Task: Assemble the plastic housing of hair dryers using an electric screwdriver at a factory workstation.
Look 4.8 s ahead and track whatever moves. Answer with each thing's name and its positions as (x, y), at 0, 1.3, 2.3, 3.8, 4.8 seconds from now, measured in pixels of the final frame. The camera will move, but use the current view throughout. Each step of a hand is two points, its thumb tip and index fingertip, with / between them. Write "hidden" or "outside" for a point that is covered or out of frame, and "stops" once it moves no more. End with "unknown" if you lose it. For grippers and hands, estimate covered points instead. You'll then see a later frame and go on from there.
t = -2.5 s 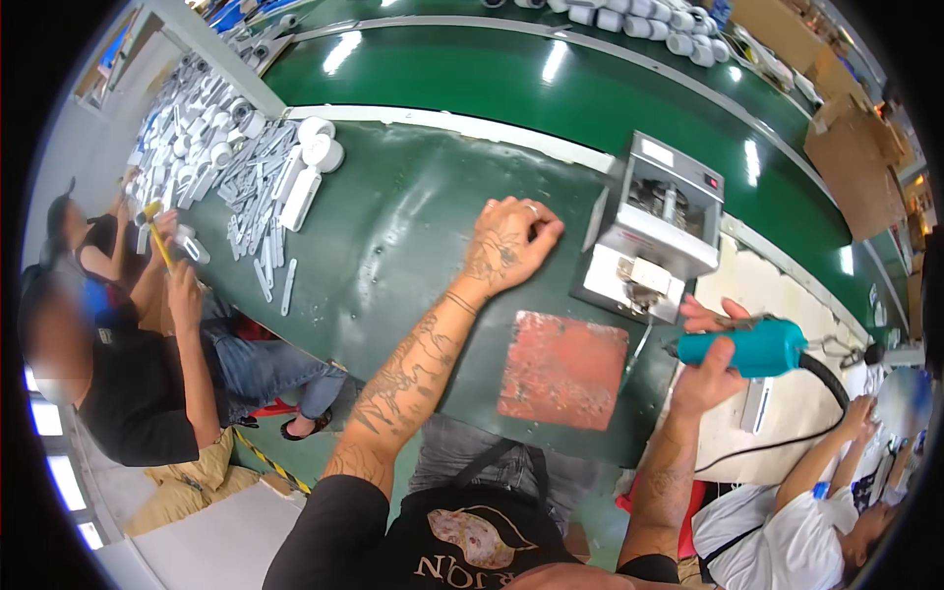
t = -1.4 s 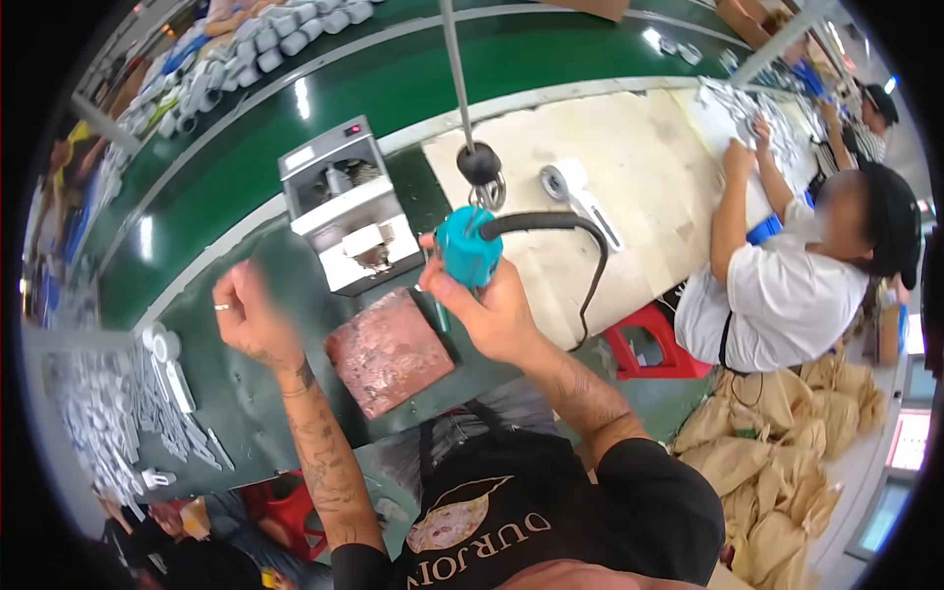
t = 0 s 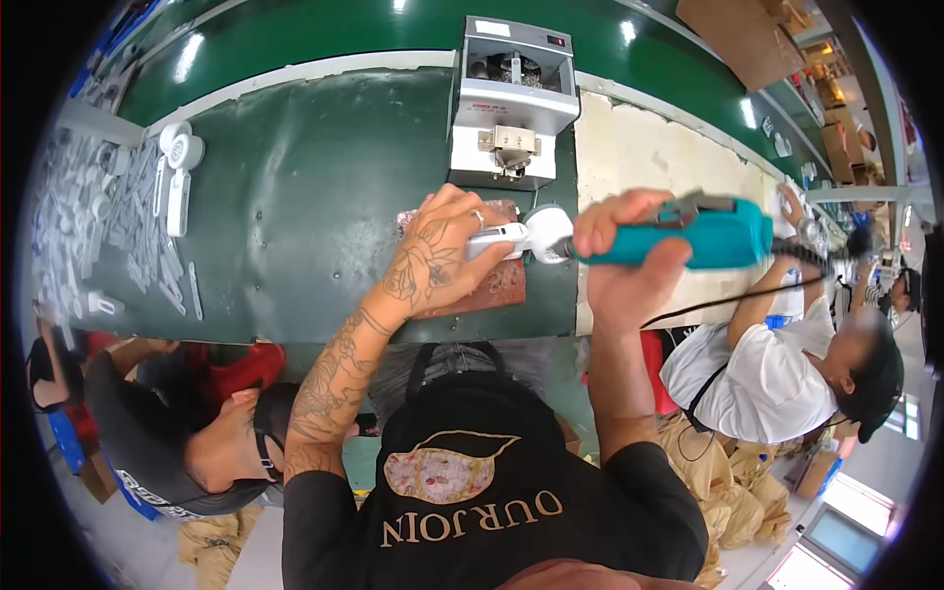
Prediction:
teal electric screwdriver: (681, 240) (603, 159) (596, 122) (678, 316) (657, 340)
white plastic hair dryer housing: (519, 236) (506, 231) (507, 231) (463, 247) (210, 182)
left hand: (506, 247)/(506, 225) (509, 248)/(504, 211) (499, 241)/(504, 209) (434, 272)/(432, 248) (653, 261)/(659, 230)
right hand: (696, 254)/(617, 201) (572, 164)/(543, 155) (554, 122)/(538, 114) (674, 338)/(620, 277) (628, 355)/(609, 319)

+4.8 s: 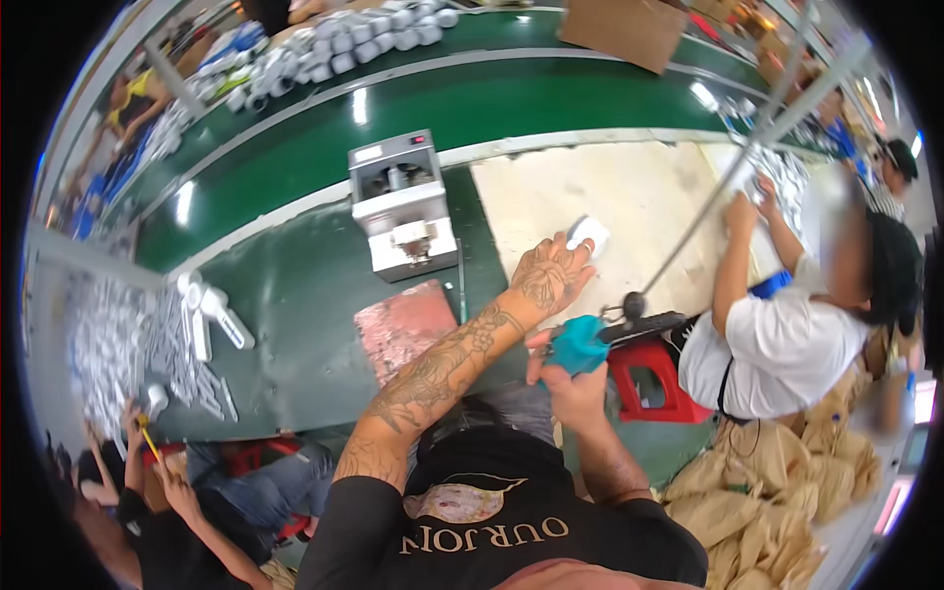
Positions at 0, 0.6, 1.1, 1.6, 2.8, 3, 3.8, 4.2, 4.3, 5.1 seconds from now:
teal electric screwdriver: (578, 345) (524, 269) (425, 183) (449, 213) (428, 188) (425, 187) (459, 246) (478, 230) (456, 238) (466, 181)
white plastic hair dryer housing: (581, 243) (431, 307) (425, 308) (426, 300) (425, 302) (425, 303) (424, 304) (432, 295) (418, 310) (246, 326)
left hand: (586, 276)/(584, 246) (437, 321)/(433, 298) (443, 318)/(434, 289) (440, 315)/(429, 282) (428, 308)/(427, 285) (427, 309)/(425, 286) (431, 310)/(428, 287) (431, 307)/(428, 281) (425, 319)/(419, 293) (298, 338)/(280, 321)
right hand: (541, 367)/(532, 343) (506, 293)/(476, 262) (391, 204)/(398, 196) (413, 232)/(413, 222) (393, 205)/(398, 201) (395, 206)/(401, 208) (420, 272)/(430, 266) (427, 257)/(432, 260) (432, 252)/(427, 254) (443, 202)/(463, 179)

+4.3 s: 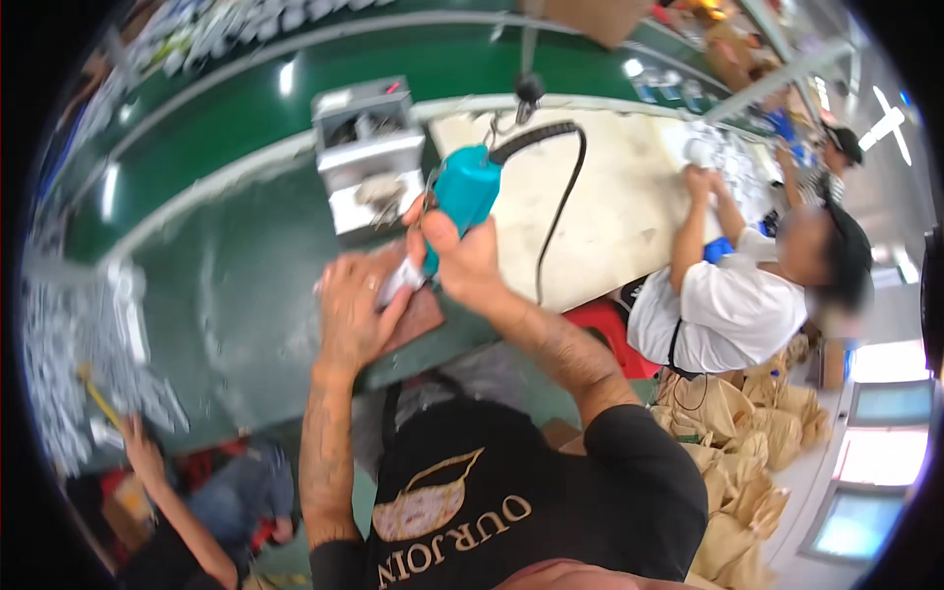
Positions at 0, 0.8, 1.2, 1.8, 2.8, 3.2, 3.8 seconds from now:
teal electric screwdriver: (463, 195) (461, 137) (481, 142) (474, 153) (579, 275) (581, 278) (584, 262)
white plastic hair dryer housing: (403, 277) (193, 310) stops
white plastic hair dryer housing: hidden (602, 193) (602, 193) (602, 193) (602, 193) (593, 182) (455, 274)
left hand: (406, 287)/(401, 258) (256, 318)/(234, 299) (273, 287)/(265, 275) (281, 284)/(273, 274) (578, 213)/(581, 192) (596, 216)/(591, 194) (439, 290)/(430, 265)
right hand: (441, 209)/(422, 212) (437, 157)/(457, 134) (434, 163)/(446, 146) (432, 174)/(446, 152) (548, 289)/(552, 263) (548, 295)/(546, 276) (571, 273)/(532, 244)

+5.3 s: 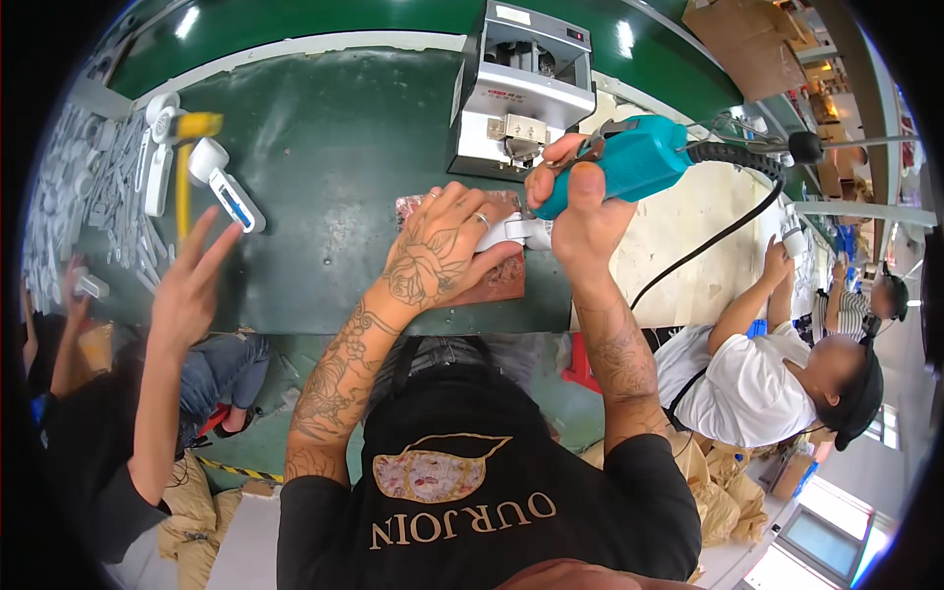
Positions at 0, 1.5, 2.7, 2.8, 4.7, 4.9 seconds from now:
teal electric screwdriver: (625, 164) (648, 203) (652, 303) (649, 302) (619, 105) (631, 133)
white plastic hair dryer housing: (513, 233) (510, 229) (273, 174) (264, 168) (187, 173) (187, 173)
white plastic hair dryer housing: hidden hidden (701, 220) (701, 220) (514, 244) (515, 239)
left hand: (511, 248)/(506, 208) (503, 237)/(506, 207) (274, 200)/(258, 181) (297, 191)/(282, 171) (516, 254)/(506, 217) (513, 252)/(499, 213)
right hand: (592, 168)/(554, 150) (617, 215)/(570, 177) (622, 322)/(599, 276) (629, 327)/(593, 279) (573, 92)/(552, 91) (589, 125)/(557, 120)

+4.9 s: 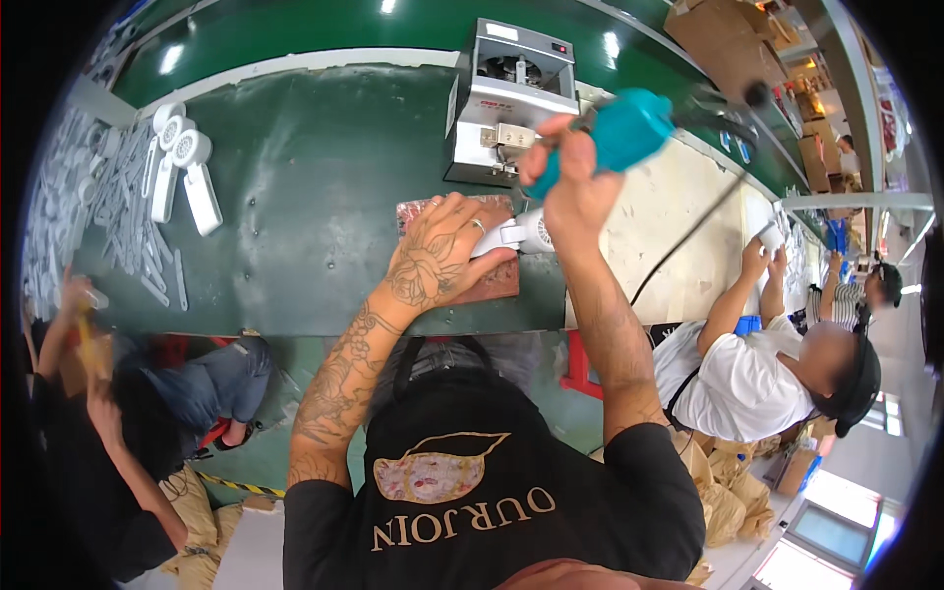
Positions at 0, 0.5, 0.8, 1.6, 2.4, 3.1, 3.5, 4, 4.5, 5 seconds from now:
teal electric screwdriver: (612, 137) (614, 174) (604, 171) (616, 131) (619, 210) (687, 206) (677, 197) (662, 205) stops
white plastic hair dryer housing: (510, 236) (508, 237) (509, 237) (511, 237) (506, 235) (278, 185) (238, 201) (240, 197) (243, 194) (245, 190)
left hand: (508, 254)/(495, 218) (509, 255)/(502, 219) (507, 251)/(503, 213) (500, 246)/(499, 220) (504, 244)/(507, 216) (265, 230)/(247, 210) (255, 233)/(224, 211) (285, 225)/(233, 208) (272, 227)/(233, 213) (257, 239)/(232, 228)
right hand: (573, 131)/(545, 129) (578, 173)/(550, 167) (569, 170)/(548, 175) (583, 121)/(559, 125) (578, 212)/(559, 207) (673, 195)/(648, 175) (651, 175)/(645, 164) (645, 205)/(633, 174) (642, 204)/(628, 175) (632, 199)/(629, 171)

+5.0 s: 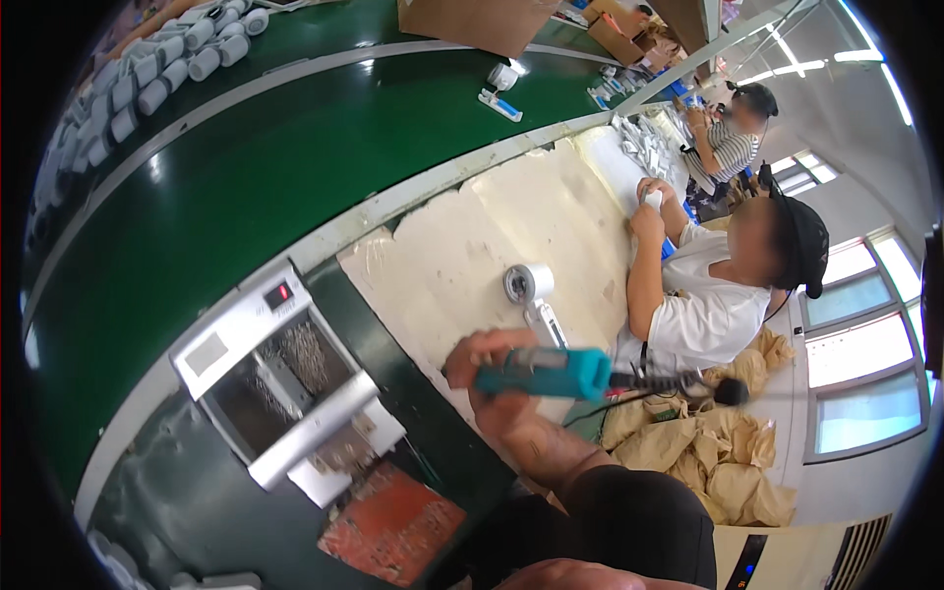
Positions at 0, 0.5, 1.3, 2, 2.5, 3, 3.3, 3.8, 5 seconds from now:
teal electric screwdriver: (541, 373) (493, 359) (632, 419) (463, 448) (434, 461) (469, 478) (460, 474) (434, 464) (496, 488)
white plastic hair dryer housing: (537, 304) (537, 304) (524, 312) (432, 489) (410, 485) (416, 484) (414, 483) (417, 484) (408, 483)
left hand: outside outside/(273, 589) (527, 338)/(497, 317) (436, 505)/(409, 480) (425, 498)/(390, 475) (430, 499)/(395, 474) (425, 497)/(393, 474) (417, 504)/(392, 481) (412, 501)/(389, 473)
right hand: (509, 401)/(478, 336) (462, 398)/(454, 367) (623, 447)/(587, 404) (433, 504)/(364, 444) (402, 517)/(360, 459) (448, 535)/(394, 471) (433, 527)/(403, 479) (385, 514)/(343, 456) (466, 541)/(435, 496)

